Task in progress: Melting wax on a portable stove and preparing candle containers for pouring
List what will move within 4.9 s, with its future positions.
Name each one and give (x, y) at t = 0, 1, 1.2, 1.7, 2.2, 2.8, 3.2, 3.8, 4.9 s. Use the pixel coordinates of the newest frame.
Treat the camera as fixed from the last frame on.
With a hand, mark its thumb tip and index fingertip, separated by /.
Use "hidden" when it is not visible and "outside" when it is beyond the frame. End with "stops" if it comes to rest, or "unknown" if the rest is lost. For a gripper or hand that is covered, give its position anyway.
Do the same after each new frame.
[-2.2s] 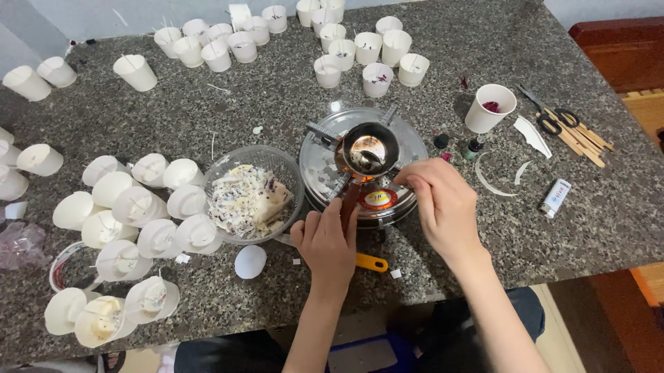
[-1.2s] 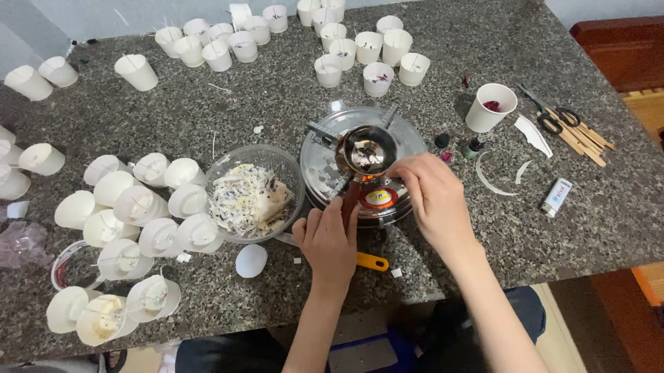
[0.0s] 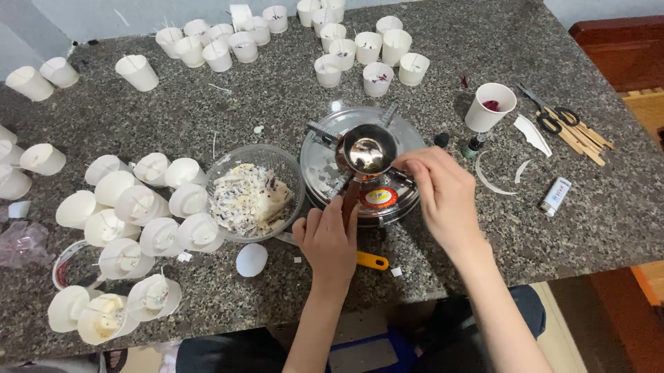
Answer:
small metal pot with wooden handle: (369, 151) (368, 151) (369, 151) (369, 151) (367, 150) (368, 151) (368, 151) (358, 137) (365, 138)
metal spoon: (390, 168) (386, 169) (395, 164) (391, 150) (397, 153) (395, 167) (394, 164) (358, 164) (358, 164)
left hand: (360, 204)/(343, 200) (358, 204)/(343, 200) (359, 203)/(343, 200) (360, 204)/(343, 200) (359, 203)/(342, 199) (358, 203)/(341, 199) (357, 204)/(342, 200) (342, 191)/(331, 191) (348, 187)/(335, 187)
right hand: (415, 158)/(397, 166) (407, 159)/(393, 169) (419, 152)/(402, 162) (422, 132)/(401, 146) (430, 141)/(407, 151) (421, 150)/(403, 167) (423, 147)/(402, 160) (387, 231)/(404, 217) (384, 235)/(420, 224)

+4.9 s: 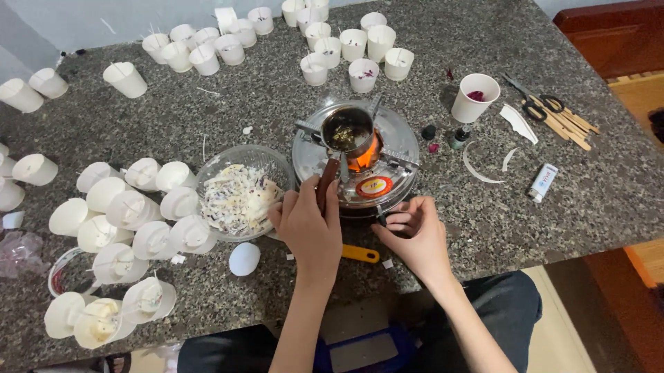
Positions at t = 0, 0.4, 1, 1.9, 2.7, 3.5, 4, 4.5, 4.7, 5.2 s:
small metal pot with wooden handle: (348, 133) (345, 127) (351, 131) (354, 128) (348, 123) (340, 121) (339, 123) (345, 132) (351, 138) (352, 140)
black-handled scissors: (533, 100) (533, 100) (532, 96) (503, 108) (490, 144) (379, 175) (377, 175) (418, 171) (513, 169) (544, 163)
right hand: (373, 228)/(408, 215) (369, 265)/(379, 256) (544, 104)/(554, 106) (506, 123)/(518, 114) (479, 147)/(491, 158) (381, 188)/(419, 182) (383, 189)/(414, 178) (412, 188)/(450, 187) (494, 169)/(522, 180) (529, 167)/(546, 159)

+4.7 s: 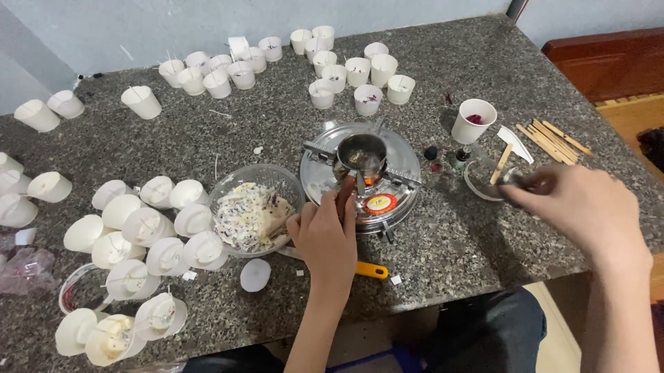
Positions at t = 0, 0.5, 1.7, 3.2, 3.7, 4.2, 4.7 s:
metal spoon: (360, 180) (360, 180) (390, 140) (389, 133) (388, 136) (392, 143) (390, 150)
black-handled scissors: (514, 186) (540, 182) stops
right hand: (496, 187)/(522, 197) (527, 185)/(542, 177) (413, 118)/(398, 129) (412, 120)/(400, 127) (408, 118)/(397, 124) (420, 116)/(407, 127) (420, 135)/(406, 136)

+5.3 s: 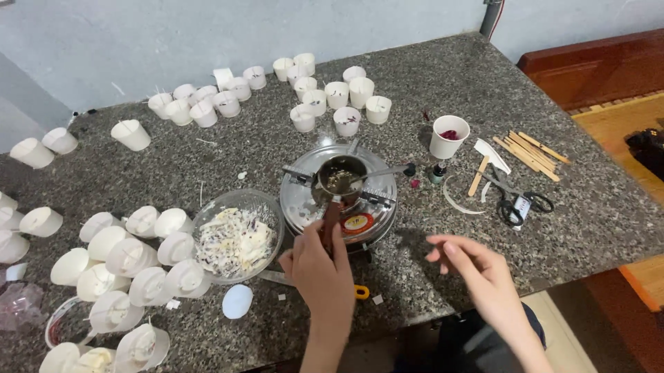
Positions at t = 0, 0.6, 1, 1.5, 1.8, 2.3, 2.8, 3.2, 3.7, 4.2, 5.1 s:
small metal pot with wooden handle: (342, 178) (347, 179) (336, 180) (337, 180) (338, 181) (342, 181) (342, 182) (337, 180) (334, 179) (337, 180) (439, 205)
metal spoon: (376, 174) (376, 174) (376, 174) (376, 174) (376, 174) (376, 174) (361, 175) (354, 166) (361, 154) (354, 164) (467, 202)
small fragrance oil bottle: (438, 172) (457, 153) (379, 114) (348, 161) (402, 120) (439, 176) (431, 167) stops
left hand: (337, 228)/(329, 225) (342, 230)/(333, 226) (334, 228)/(326, 225) (335, 225)/(327, 227) (334, 225)/(328, 226) (337, 226)/(328, 226) (337, 230)/(329, 225) (331, 229)/(323, 223) (331, 228)/(322, 220) (333, 223)/(326, 223) (435, 268)/(430, 256)
right hand: (448, 246)/(428, 237) (441, 155)/(444, 159) (373, 121)/(375, 110) (338, 163)/(341, 153) (398, 136)/(407, 116) (432, 182)/(445, 164) (383, 165)/(370, 163) (369, 143)/(357, 155) (379, 131)/(364, 148) (375, 143)/(362, 161) (435, 263)/(425, 273)

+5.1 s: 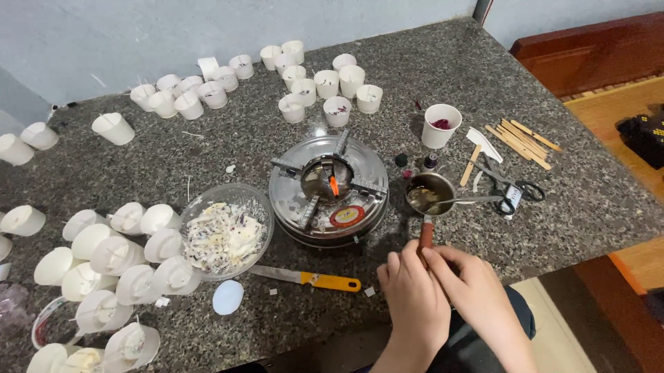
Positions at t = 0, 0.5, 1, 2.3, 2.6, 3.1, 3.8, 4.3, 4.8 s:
small metal pot with wooden handle: (430, 195) (432, 180) (438, 174) stops
white paper candle cup: (177, 276) (177, 276) (177, 276) (383, 264) (379, 260) (379, 260) (379, 260) (382, 261) (386, 263)
white candle wick: (189, 188) (189, 188) (189, 188) (189, 188) (189, 188) (187, 179) (358, 294) (379, 260) (380, 259)
left hand: (426, 259)/(421, 246) (434, 270)/(402, 228) (203, 292)/(180, 281) (383, 290)/(377, 275) (228, 224)/(219, 207) (186, 175)/(191, 172) (348, 282)/(342, 278) (397, 283)/(363, 261) (398, 283)/(365, 261)
right hand: (426, 254)/(416, 264) (432, 225)/(426, 231) (443, 230)/(439, 224) (394, 291)/(390, 281) (405, 284)/(408, 268) (451, 272)/(455, 265) (367, 308)/(363, 283) (379, 267)/(383, 258) (382, 263)/(384, 260)

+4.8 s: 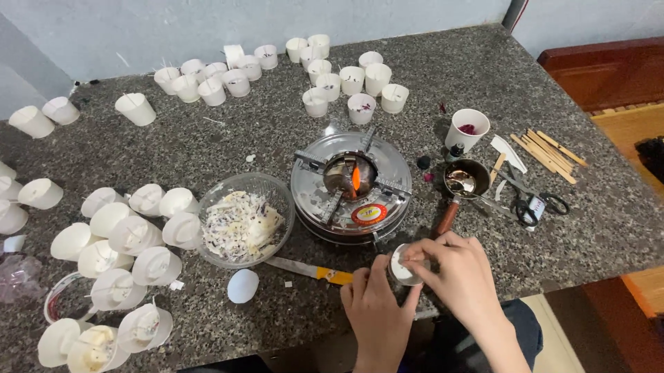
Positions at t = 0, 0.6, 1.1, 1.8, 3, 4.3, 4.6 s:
white paper candle cup: (408, 264) (394, 268) (392, 269) (397, 268) stops
white candle wick: (403, 260) (391, 266) (389, 265) (391, 268) (391, 268) hidden hidden
wooden craft stick: (498, 166) (498, 166) (498, 166) (498, 166) (492, 173) (400, 260) (392, 265)
left hand: (418, 286)/(386, 261) (402, 293)/(369, 262) (400, 293)/(370, 269) (404, 292)/(374, 270) (403, 293)/(372, 273) (399, 280)/(392, 265) (394, 278)/(393, 272)
right hand: (405, 264)/(407, 261) (396, 270)/(399, 262) (393, 270)/(397, 253) (405, 271)/(406, 255) (499, 178)/(508, 199) (431, 292)/(425, 290) (419, 294)/(415, 296)

